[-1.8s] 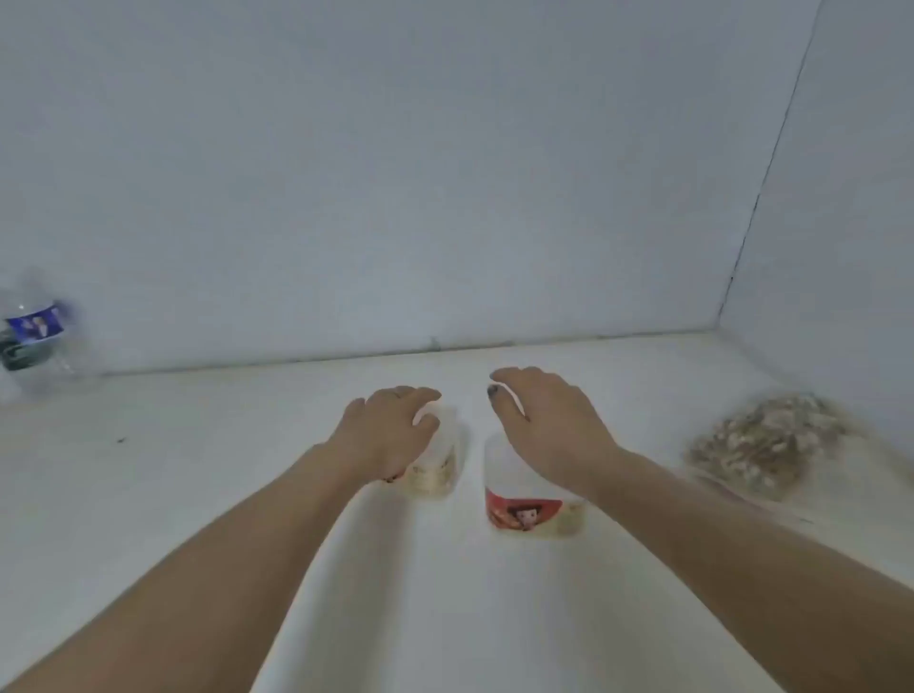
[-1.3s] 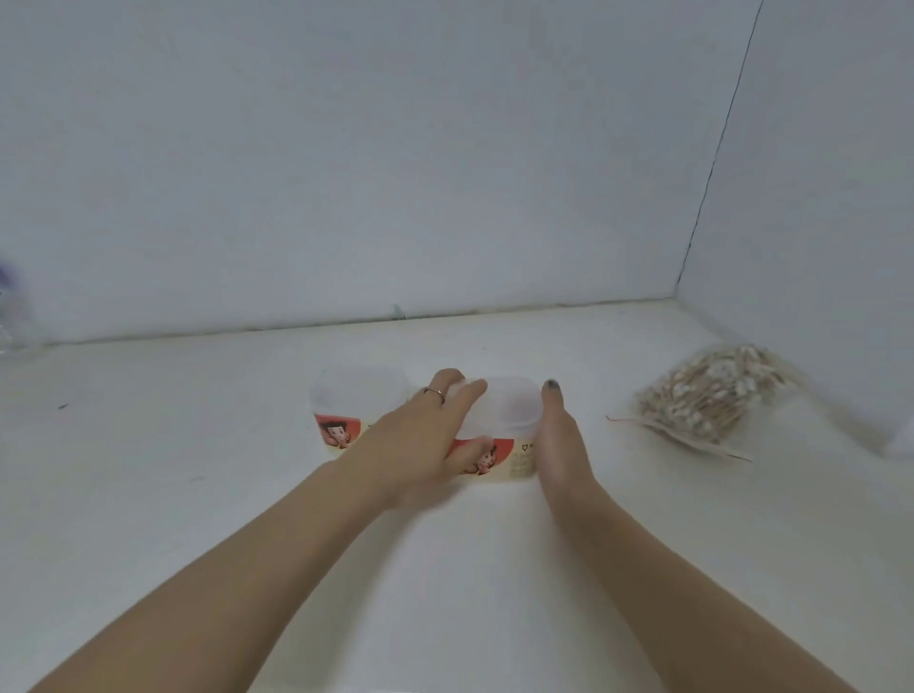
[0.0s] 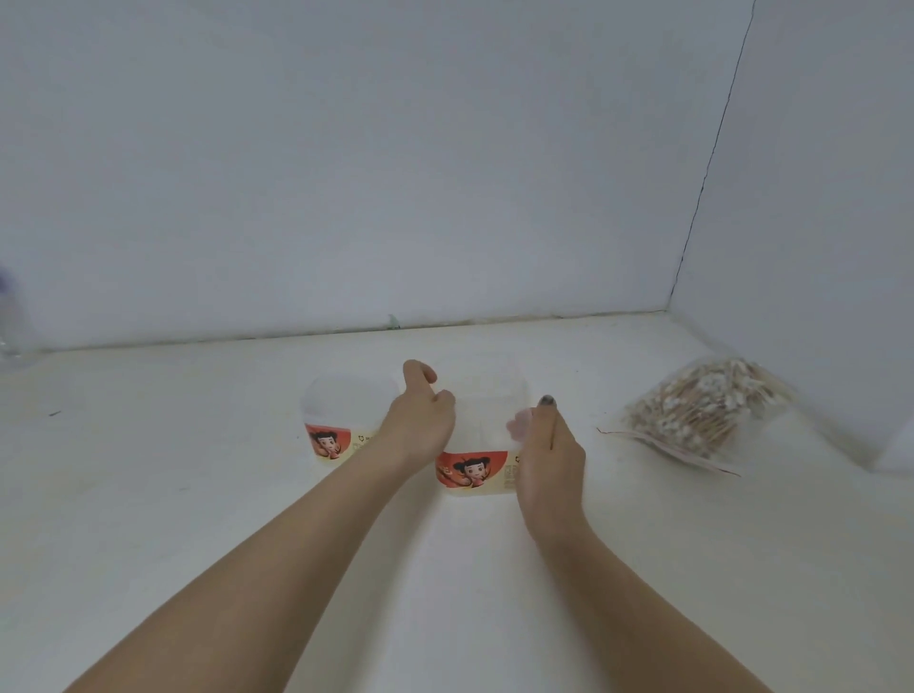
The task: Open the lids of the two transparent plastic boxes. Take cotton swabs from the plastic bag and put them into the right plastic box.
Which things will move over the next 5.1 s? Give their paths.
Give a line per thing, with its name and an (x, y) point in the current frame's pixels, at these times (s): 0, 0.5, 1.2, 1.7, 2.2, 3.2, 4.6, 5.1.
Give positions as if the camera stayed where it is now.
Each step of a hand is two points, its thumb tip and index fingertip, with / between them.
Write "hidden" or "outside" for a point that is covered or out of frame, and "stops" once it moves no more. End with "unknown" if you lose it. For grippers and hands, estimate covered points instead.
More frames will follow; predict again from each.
clear lidded plastic box with red and yellow label: (480, 450) (481, 447) (485, 449) (485, 449) (485, 449) (485, 449) (508, 442) (521, 449)
clear lidded plastic box with red and yellow label: (347, 423) (347, 423) (313, 458) (314, 484) (308, 494) (316, 473) (299, 473) (299, 473)
left hand: (441, 394)/(437, 384) (441, 373)/(426, 377) (315, 476)/(332, 402) (323, 494)/(340, 419) (310, 371)/(306, 379) (321, 389)/(301, 355) (494, 423)/(492, 421) (587, 438)/(576, 420)
right hand: (546, 399)/(509, 419) (542, 382)/(522, 397) (356, 381)/(360, 359) (375, 414)/(340, 430) (387, 417)/(326, 443) (365, 414)/(369, 428) (645, 466)/(644, 461) (684, 468)/(673, 464)

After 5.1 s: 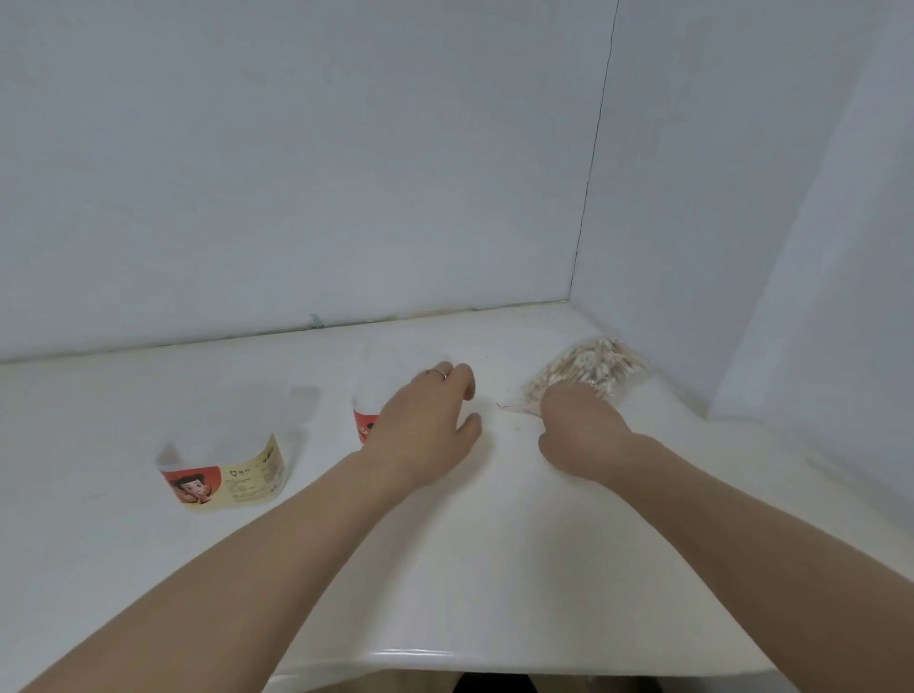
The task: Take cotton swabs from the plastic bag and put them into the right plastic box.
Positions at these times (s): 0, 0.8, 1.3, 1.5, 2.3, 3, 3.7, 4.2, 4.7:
clear lidded plastic box with red and yellow label: (388, 416) (388, 416) (388, 416) (388, 416) (388, 416) (388, 416) (388, 416) (401, 413) (495, 386)
clear zip bag of cotton swabs: (586, 376) (525, 404) (536, 430) (534, 428) (511, 422) (520, 400) (374, 333) (341, 321) (398, 382)
left hand: (476, 408)/(468, 394) (501, 383)/(508, 400) (499, 354)/(507, 374) (504, 362)/(508, 376) (478, 343)/(485, 351) (449, 341)/(458, 354) (336, 301)/(414, 339) (307, 298)/(360, 328) (376, 347)/(364, 373)
right hand: (557, 426)/(550, 424) (521, 382)/(523, 394) (512, 347)/(526, 370) (512, 337)/(530, 370) (522, 348)/(544, 349) (537, 296)/(535, 312) (411, 201)/(404, 216) (429, 387)/(447, 419) (527, 350)/(528, 356)

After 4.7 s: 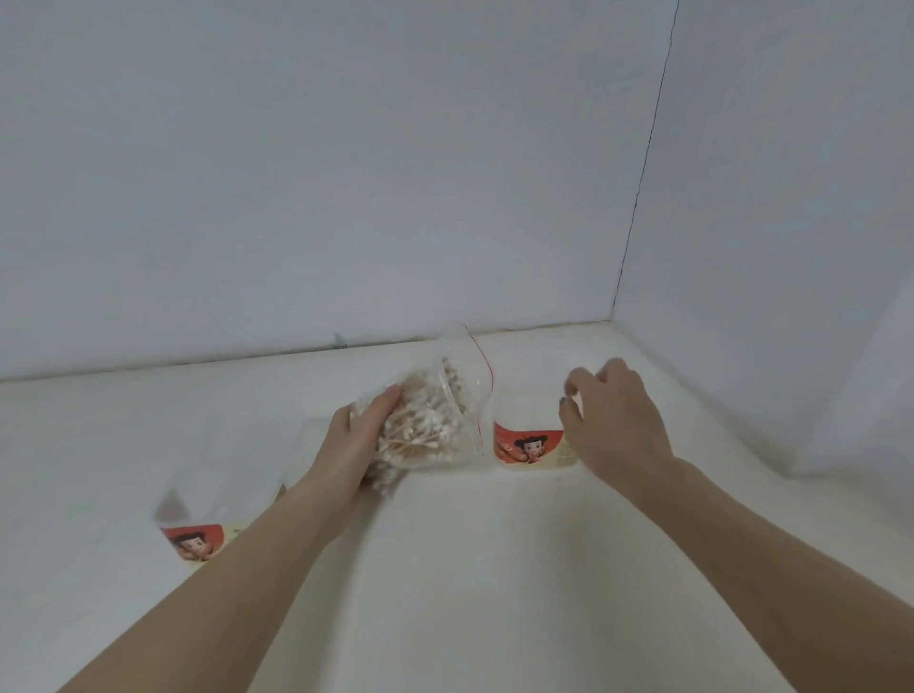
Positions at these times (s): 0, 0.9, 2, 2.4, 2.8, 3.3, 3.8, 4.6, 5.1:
clear zip bag of cotton swabs: (424, 420) (411, 399) (411, 397) (421, 385) (428, 376) (436, 373) (438, 365) (429, 357) (416, 384)
bunch of cotton swabs: hidden hidden (449, 373) (452, 362) (460, 356) (466, 353) (470, 347) (504, 331) (532, 369)
left hand: (402, 385)/(387, 408) (375, 375)/(377, 375) (436, 441)/(410, 366) (436, 410)/(423, 351) (443, 397)/(425, 346) (447, 400)/(434, 348) (447, 388)/(437, 358) (425, 388)/(413, 352) (409, 398)/(438, 330)
right hand: (573, 390)/(573, 396) (440, 381)/(440, 379) (437, 374)/(427, 376) (446, 352)/(439, 346) (456, 353)/(452, 348) (463, 353)/(454, 348) (457, 338)/(458, 337) (509, 314)/(507, 325) (527, 355)/(529, 364)

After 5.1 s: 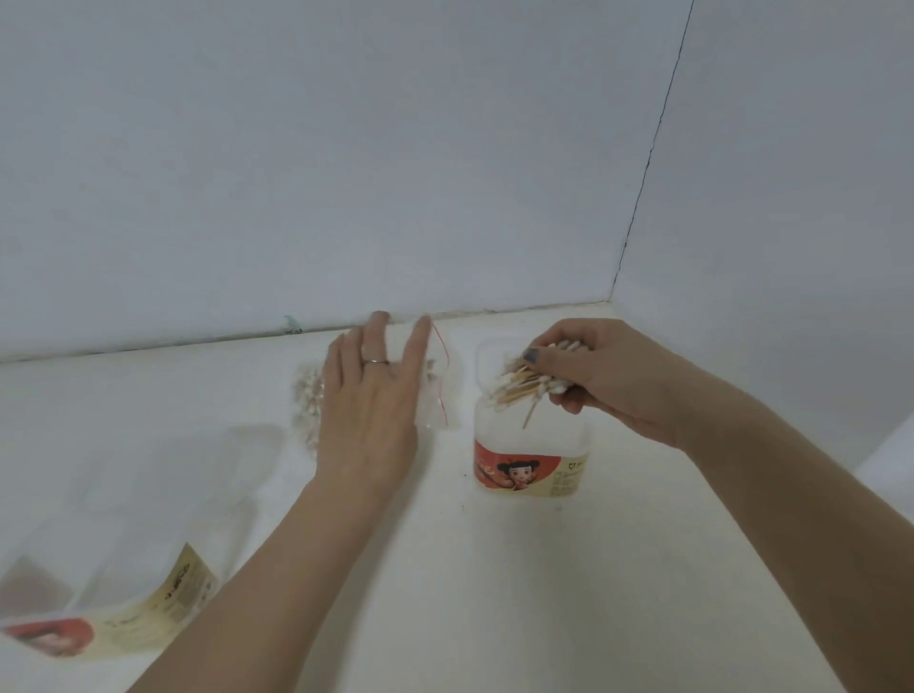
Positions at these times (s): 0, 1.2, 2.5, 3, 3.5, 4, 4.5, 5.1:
bunch of cotton swabs: (531, 376) (523, 414) (514, 426) (508, 424) stops
left hand: (372, 408)/(408, 321) (553, 464)/(504, 399) (533, 439)/(516, 400) (526, 439)/(508, 400) (521, 435)/(510, 403) (522, 436)/(517, 399) (519, 436)/(513, 404) (526, 437)/(511, 411)
right hand: (526, 357)/(527, 368) (510, 427)/(498, 407) (519, 358)/(521, 383) (522, 379)/(520, 415) (531, 394)/(538, 418) (525, 382)/(519, 414) (519, 382)/(516, 448) (514, 384)/(522, 442)

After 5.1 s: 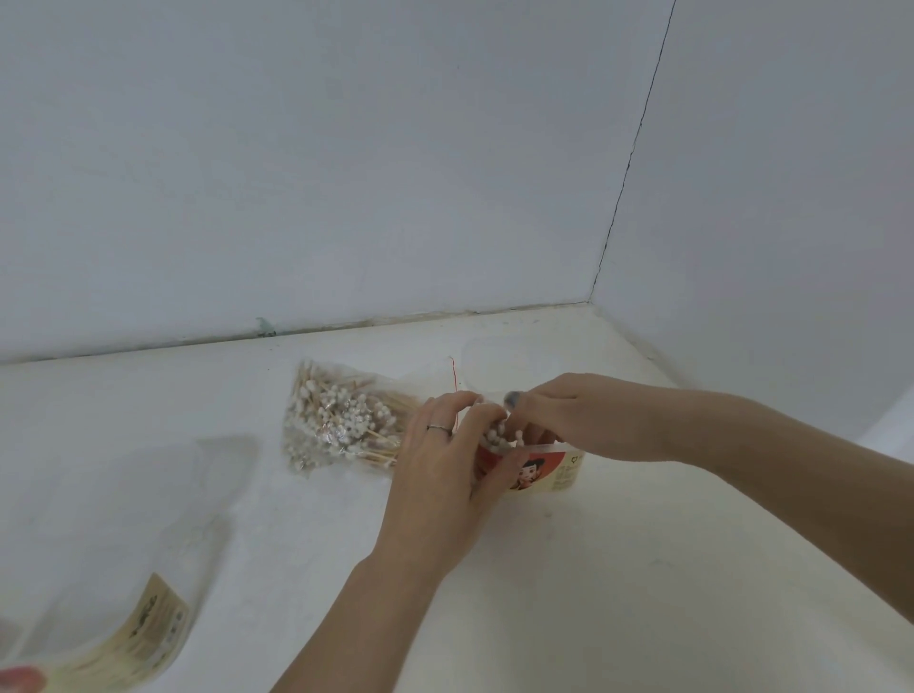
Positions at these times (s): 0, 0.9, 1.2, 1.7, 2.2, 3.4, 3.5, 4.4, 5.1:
clear lidded plastic box with red and yellow label: (530, 453) (546, 495) stops
clear zip bag of cotton swabs: (354, 419) (354, 419) (372, 425) (349, 406) (354, 419) (364, 427) (364, 427) (375, 418) (380, 428)
bunch of cotton swabs: hidden hidden hidden hidden (424, 402) (438, 423) (438, 423) (449, 394) (446, 408)
left hand: (516, 445)/(499, 417) (451, 402)/(428, 352) (375, 385)/(302, 377) (283, 384)/(279, 403) (301, 377)/(299, 390) (302, 367)/(290, 363) (302, 370)/(290, 364) (318, 365)/(307, 375) (313, 378)/(301, 389)
right hand: (503, 391)/(511, 450) (516, 370)/(534, 408) (477, 374)/(473, 394) (473, 364)/(438, 360) (426, 417)/(392, 389) (409, 431)/(437, 415) (406, 431)/(435, 415) (427, 380)/(445, 388) (437, 389)/(436, 401)

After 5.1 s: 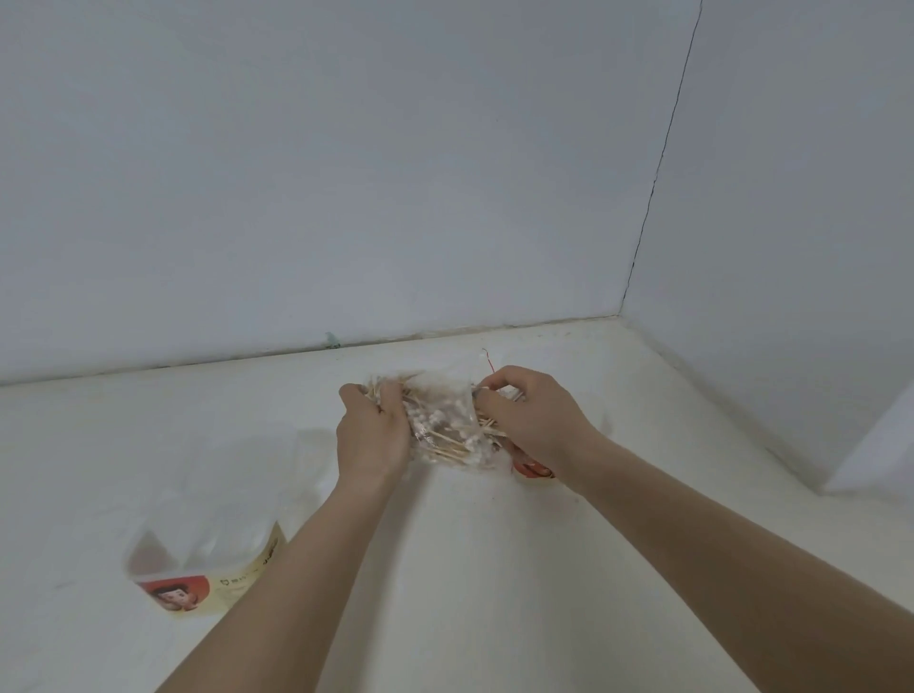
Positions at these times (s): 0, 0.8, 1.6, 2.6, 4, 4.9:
clear lidded plastic box with red and yellow label: (560, 447) (560, 447) (560, 447) (560, 447) (593, 434) (582, 434)
clear zip bag of cotton swabs: (436, 421) (423, 420) (416, 420) (381, 426) stops
bunch of cotton swabs: (490, 404) (476, 397) (491, 398) (575, 375) (599, 382) (583, 395)
left hand: (382, 380)/(371, 390) (366, 386)/(370, 403) (356, 389)/(350, 412) (484, 380)/(457, 317) (552, 407)/(557, 409) (531, 407)/(540, 396)
right hand: (483, 389)/(481, 398) (461, 392)/(472, 395) (488, 378)/(491, 398) (587, 360)/(585, 381) (600, 361)/(609, 380) (587, 373)/(597, 387)

